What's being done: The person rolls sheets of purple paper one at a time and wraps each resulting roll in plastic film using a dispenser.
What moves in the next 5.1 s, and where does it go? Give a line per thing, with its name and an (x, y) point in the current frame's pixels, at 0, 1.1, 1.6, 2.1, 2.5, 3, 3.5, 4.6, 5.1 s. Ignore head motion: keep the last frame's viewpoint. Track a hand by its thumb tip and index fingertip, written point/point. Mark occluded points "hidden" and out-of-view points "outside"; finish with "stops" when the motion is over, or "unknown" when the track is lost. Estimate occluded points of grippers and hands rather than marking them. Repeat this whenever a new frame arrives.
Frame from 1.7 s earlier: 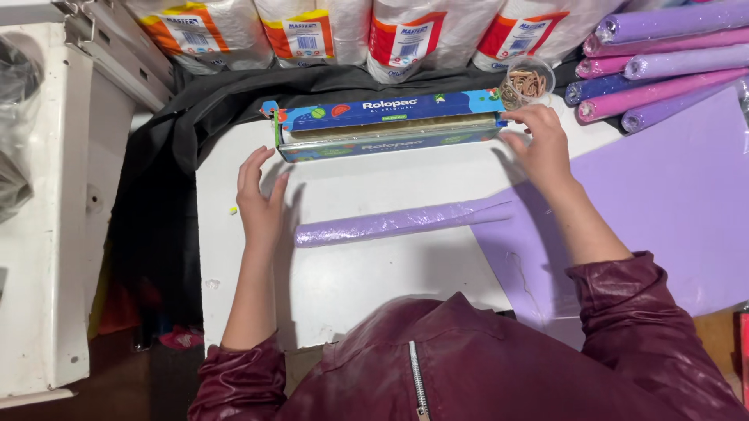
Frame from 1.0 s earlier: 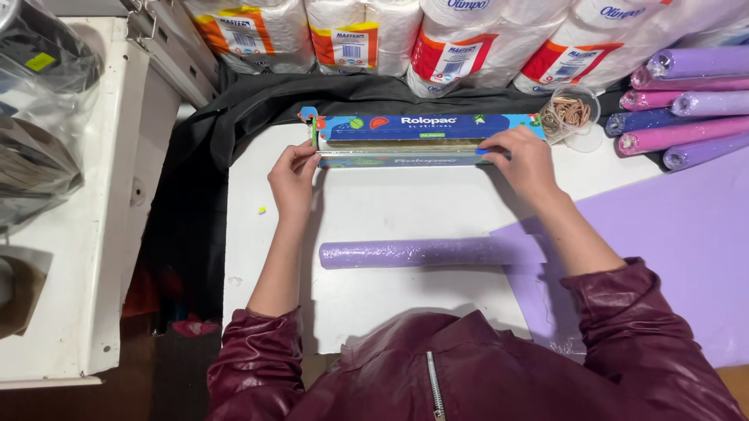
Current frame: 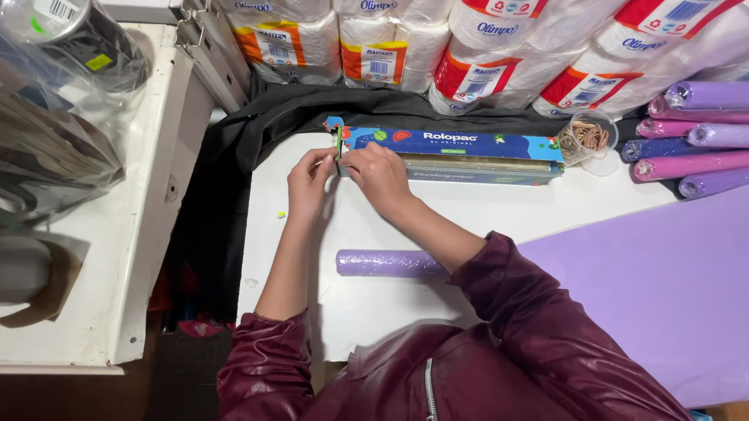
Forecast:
purple paper roll: (435, 263) (435, 263) (435, 263) (435, 263) (459, 238) (452, 235) (440, 220) (435, 204) (436, 206)
sheet of clear plastic film: hidden (455, 157) (465, 122) (464, 212) (454, 206) (458, 214) (456, 221) (447, 209) (446, 215)
left hand: (334, 159)/(337, 155) (355, 135)/(356, 141) (344, 97)/(347, 109) (362, 231)/(364, 239) (358, 203)/(360, 211) (363, 241)/(364, 252) (365, 254)/(367, 261) (356, 239)/(354, 243) (358, 243)/(353, 246)
right hand: (347, 170)/(343, 165) (563, 145)/(566, 150) (627, 97)/(630, 109) (604, 225)/(605, 233) (558, 206)/(557, 209) (585, 233)/(580, 237) (566, 245)/(564, 249) (553, 229)/(553, 232) (553, 232)/(531, 211)

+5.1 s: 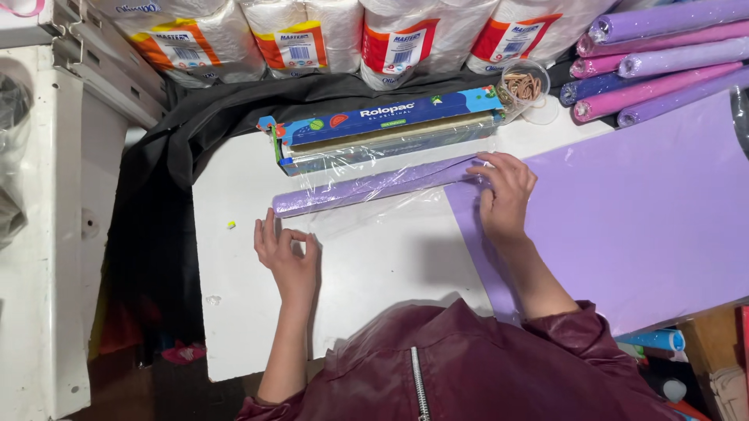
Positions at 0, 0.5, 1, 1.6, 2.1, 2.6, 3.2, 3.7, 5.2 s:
sheet of clear plastic film: (392, 192) (394, 195) (391, 195) (391, 193) (399, 188) (399, 185) (392, 188) (394, 186) (391, 171)
left hand: (309, 237)/(304, 241) (313, 240)/(306, 240) (312, 240)/(315, 231) (307, 178)/(299, 177) (306, 180)/(300, 177) (305, 181)/(299, 178) (304, 178)/(298, 176) (302, 177)/(298, 175) (329, 191)/(338, 171)
right hand: (496, 189)/(471, 172) (502, 205)/(486, 199) (465, 175)/(464, 162) (466, 173)/(466, 165) (304, 164)/(292, 158) (297, 166)/(296, 164) (410, 139)/(404, 141) (496, 121)/(489, 122) (463, 165)/(470, 134)

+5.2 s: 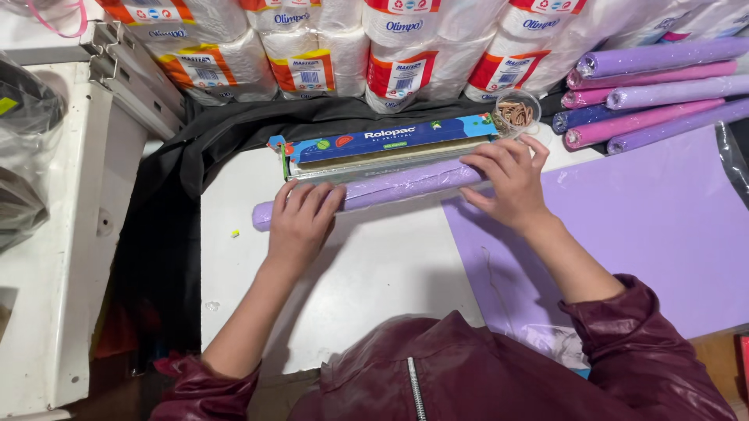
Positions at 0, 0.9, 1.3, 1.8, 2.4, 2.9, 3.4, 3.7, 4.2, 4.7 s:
purple paper roll: (380, 191) (386, 241) (377, 240) (367, 238) (370, 246) (372, 241) (367, 234) (369, 233) (368, 227) (362, 226)
sheet of clear plastic film: (392, 189) (404, 236) (391, 236) (380, 236) (377, 244) (378, 240) (373, 233) (373, 232) (371, 226) (365, 226)
left hand: (332, 206)/(342, 188) (321, 270)/(346, 245) (328, 261)/(346, 238) (320, 252)/(342, 223) (414, 257)/(424, 217) (435, 223)/(452, 212) (439, 222)/(445, 196) (431, 216)/(436, 192) (423, 215)/(427, 193) (422, 219)/(423, 196)
right hand: (460, 186)/(466, 158) (463, 261)/(447, 219) (463, 223)/(443, 231) (465, 235)/(459, 239) (457, 216)/(456, 193) (480, 229)/(482, 214) (452, 229)/(458, 221) (451, 213)/(454, 185) (455, 195)/(458, 192) (430, 211)/(430, 196)

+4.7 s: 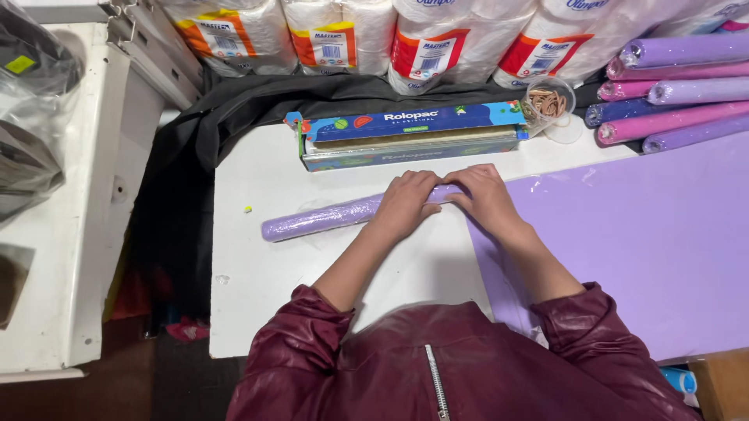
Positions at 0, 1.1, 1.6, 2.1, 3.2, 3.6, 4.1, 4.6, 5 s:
sheet of clear plastic film: (377, 208) (389, 205) (388, 207) (393, 209) (392, 210) (392, 209) (392, 210) (380, 213) (378, 213)
left hand: (436, 205)/(439, 181) (380, 214)/(375, 213) (378, 213)/(373, 215) (384, 220)/(378, 218) (379, 217)/(377, 217) (380, 217)/(377, 219) (376, 215)/(379, 210) (347, 261)/(325, 252) (318, 244)/(316, 245)
right hand: (446, 198)/(446, 182) (442, 199)/(445, 186) (444, 205)/(452, 204) (457, 197)/(465, 197) (454, 202)/(455, 197) stops

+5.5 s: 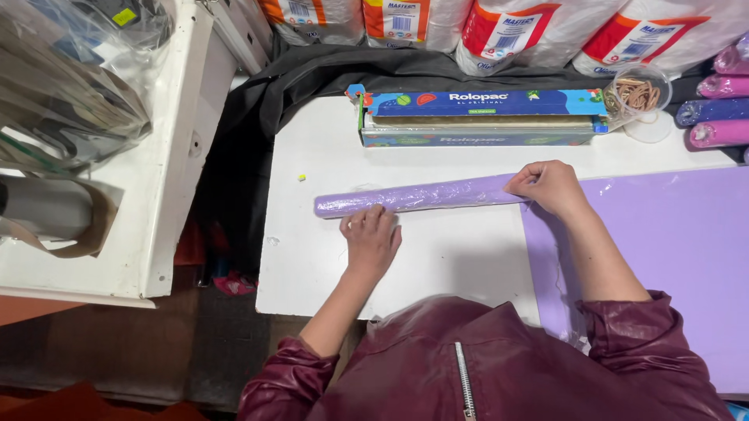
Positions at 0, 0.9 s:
left hand: (394, 227)/(390, 218) (346, 192)/(343, 192)

